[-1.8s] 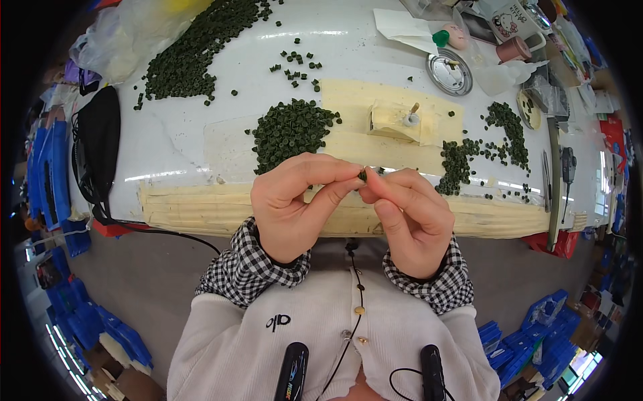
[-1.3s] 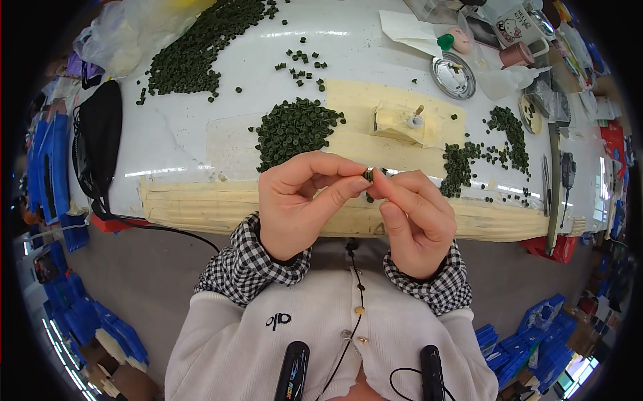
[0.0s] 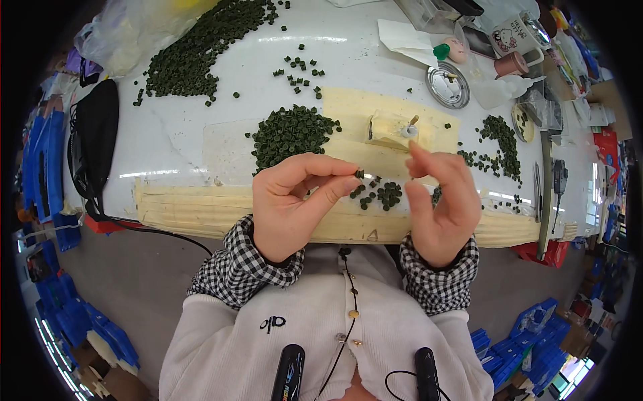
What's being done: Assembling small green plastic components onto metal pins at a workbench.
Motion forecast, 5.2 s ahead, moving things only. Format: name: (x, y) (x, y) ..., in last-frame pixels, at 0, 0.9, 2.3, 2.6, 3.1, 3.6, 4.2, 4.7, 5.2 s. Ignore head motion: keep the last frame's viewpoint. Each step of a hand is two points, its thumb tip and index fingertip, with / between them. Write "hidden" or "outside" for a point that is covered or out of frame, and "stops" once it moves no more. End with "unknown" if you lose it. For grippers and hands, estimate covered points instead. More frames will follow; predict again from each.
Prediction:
thin applicator pin with tan handle: (413, 122) (390, 177) (413, 122) stops
tiny green plastic insert: hidden hidden hidden hidden hidden hidden hidden (411, 189) (388, 195)
left hand: (346, 186)/(350, 169) (352, 194)/(356, 178) (349, 193)/(354, 176) (350, 194)/(356, 181) (341, 190)/(348, 181) (308, 184)/(310, 176) (307, 180)/(308, 171) (320, 151)/(318, 147) (329, 180)/(348, 172)
right hand: (406, 179)/(414, 146) (409, 171)/(403, 160) (379, 211)/(375, 181) (376, 215)/(371, 183) (447, 181)/(450, 164) (439, 184)/(444, 179) (427, 187)/(432, 181) (415, 197)/(424, 189) (390, 202)/(388, 190)

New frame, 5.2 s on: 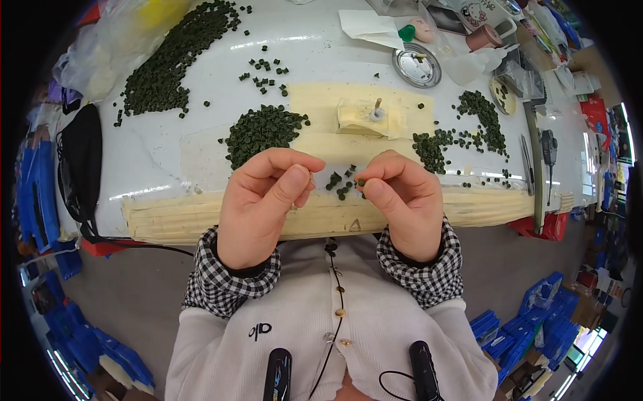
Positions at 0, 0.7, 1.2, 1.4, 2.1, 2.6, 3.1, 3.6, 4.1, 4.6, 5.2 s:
thin applicator pin with tan handle: (378, 104) (378, 104) (378, 104) (378, 104) (378, 104) (378, 104) (378, 104) (378, 104) (407, 117) (360, 157) (391, 106)
small green plastic cap: hidden (335, 176) (343, 180) (345, 182) (345, 184) (338, 176) (339, 172) (338, 164) (338, 162) (340, 164) (342, 166)
tiny green plastic insert: (361, 182) (355, 174) (351, 179) (352, 181) (347, 183) (339, 176) (340, 172) (339, 164) (339, 162) (341, 164) (343, 166)
left hand: (297, 174)/(315, 163) (320, 183)/(335, 162) (328, 188)/(342, 169) (330, 187)/(343, 173) (334, 189)/(342, 181) (327, 188)/(326, 169) (324, 185)/(330, 166) (319, 176)/(327, 159) (320, 174)/(329, 158) unknown
right hand: (363, 188)/(360, 177) (362, 181)/(355, 169) (354, 185)/(351, 171) (354, 186)/(352, 173) (351, 187)/(348, 175) (347, 193)/(341, 171) (349, 194)/(343, 169) (387, 142)/(394, 112) (410, 115)/(423, 111) (372, 141)/(374, 136) (400, 99)/(409, 98)

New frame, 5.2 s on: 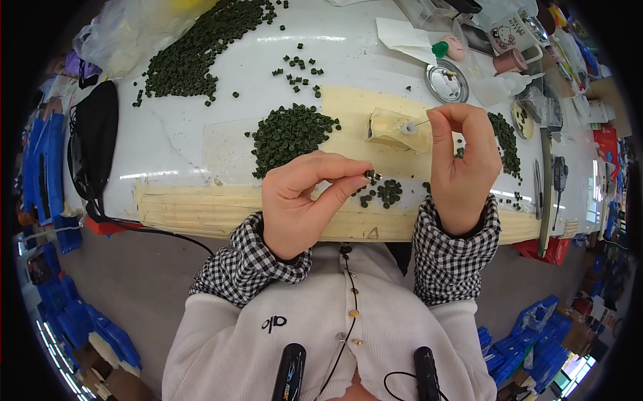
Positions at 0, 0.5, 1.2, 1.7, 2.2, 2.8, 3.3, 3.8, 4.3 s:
small green plastic cap: (370, 174) (364, 169) (367, 171) (369, 173) (369, 178) (374, 184) (375, 193) stops
tiny green plastic insert: (371, 174) (365, 169) (368, 171) (370, 173) (370, 178) (375, 184) (376, 193) stops
left hand: (350, 182)/(361, 168) (347, 180)/(357, 163) (351, 180)/(360, 166) (351, 182)/(361, 168) (355, 187)/(364, 174) (358, 195)/(367, 178) (359, 202)/(363, 184) (362, 203)/(368, 185) (357, 198)/(365, 184)
right hand: (432, 115)/(441, 116) (402, 179)/(404, 155) (379, 195)/(373, 169) (381, 200)/(375, 172) (379, 203)/(371, 177) (381, 196)/(383, 177) (380, 197)/(386, 185) (382, 193)/(388, 181) (379, 195)/(385, 185)

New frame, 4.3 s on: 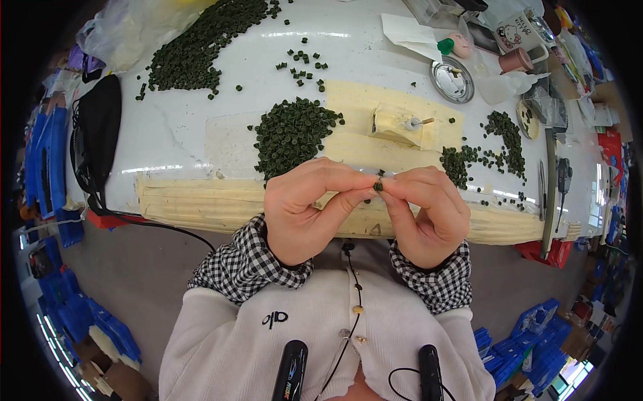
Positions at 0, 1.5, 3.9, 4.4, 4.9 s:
left hand: (361, 193)/(369, 179) (335, 264)/(346, 258) unknown
right hand: (383, 191)/(389, 180) (450, 189)/(456, 170) (456, 219)/(464, 205) (435, 189)/(439, 181) (439, 183)/(445, 178)

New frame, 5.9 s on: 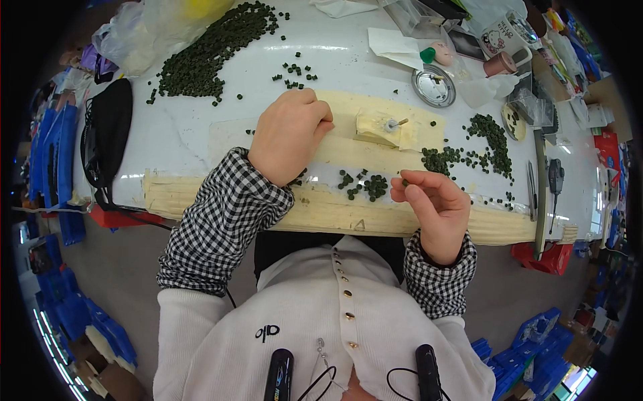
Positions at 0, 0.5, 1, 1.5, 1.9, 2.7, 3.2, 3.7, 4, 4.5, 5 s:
thin applicator pin with tan handle: (401, 122) (401, 122) (401, 122) (401, 122) (401, 122) (401, 122) (401, 122) (401, 122) (401, 122) (401, 122) (414, 141)
small green plastic cap: hidden hidden (342, 175) (359, 184) (360, 190) (358, 176) (362, 180) (363, 167) (362, 163) stops
tiny green plastic insert: (405, 182) (397, 181) (378, 183) (364, 185) (363, 191) (359, 176) (363, 180) (364, 167) (363, 163) stops
left hand: (327, 124)/(322, 121) (303, 150)/(306, 142) (333, 178)/(345, 166) (347, 193)/(355, 178) (347, 199)/(355, 184) (344, 187)/(348, 172) (349, 188)/(356, 174) (349, 178)/(353, 163) (348, 175)/(352, 159) stops
right hand: (407, 191)/(404, 173) (399, 188)/(394, 173) (379, 192)/(378, 177) (365, 193)/(367, 178) (368, 197)/(365, 183) (364, 195)/(360, 173) (372, 196)/(362, 177) (383, 182)/(382, 159) (383, 175)/(384, 153) (412, 147)/(418, 125) (427, 142)/(432, 134)

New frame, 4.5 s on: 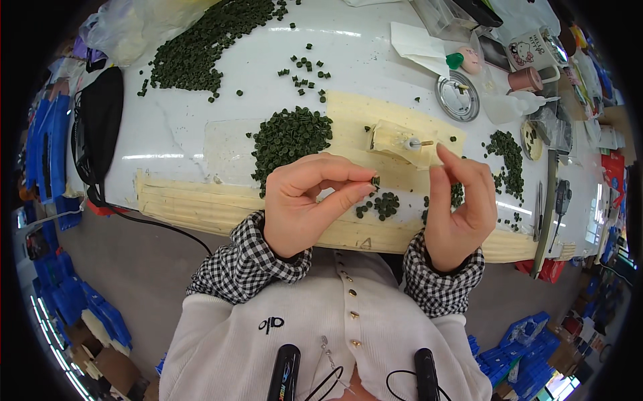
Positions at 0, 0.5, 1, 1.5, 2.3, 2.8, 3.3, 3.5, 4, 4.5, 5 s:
thin applicator pin with tan handle: (426, 143) (439, 174) (406, 189) (438, 162) (421, 149) stops
small green plastic cap: (376, 180) (377, 181) (380, 184) (379, 184) (374, 182) (359, 197) hidden hidden hidden hidden hidden
tiny green plastic insert: (377, 180) (378, 181) (381, 184) (380, 184) (375, 182) (360, 197) hidden hidden hidden hidden hidden
left hand: (359, 192)/(366, 177) (359, 191)/(369, 177) (367, 194)/(374, 178) (365, 194)/(372, 179) (362, 194)/(366, 176) (344, 203)/(351, 193) (334, 200)/(343, 190) (310, 170)/(312, 163) (328, 178)/(326, 174) (361, 207)/(372, 191) (358, 210)/(367, 192)
right hand: (432, 169)/(442, 148) (453, 174)/(460, 167) (416, 181)/(417, 177) (454, 158)/(453, 154) (398, 202)/(401, 182) (413, 211)/(422, 193) (424, 203)/(430, 196) (422, 202)/(428, 194) (419, 205)/(425, 197) (392, 211)/(392, 202) (385, 208)/(388, 195)

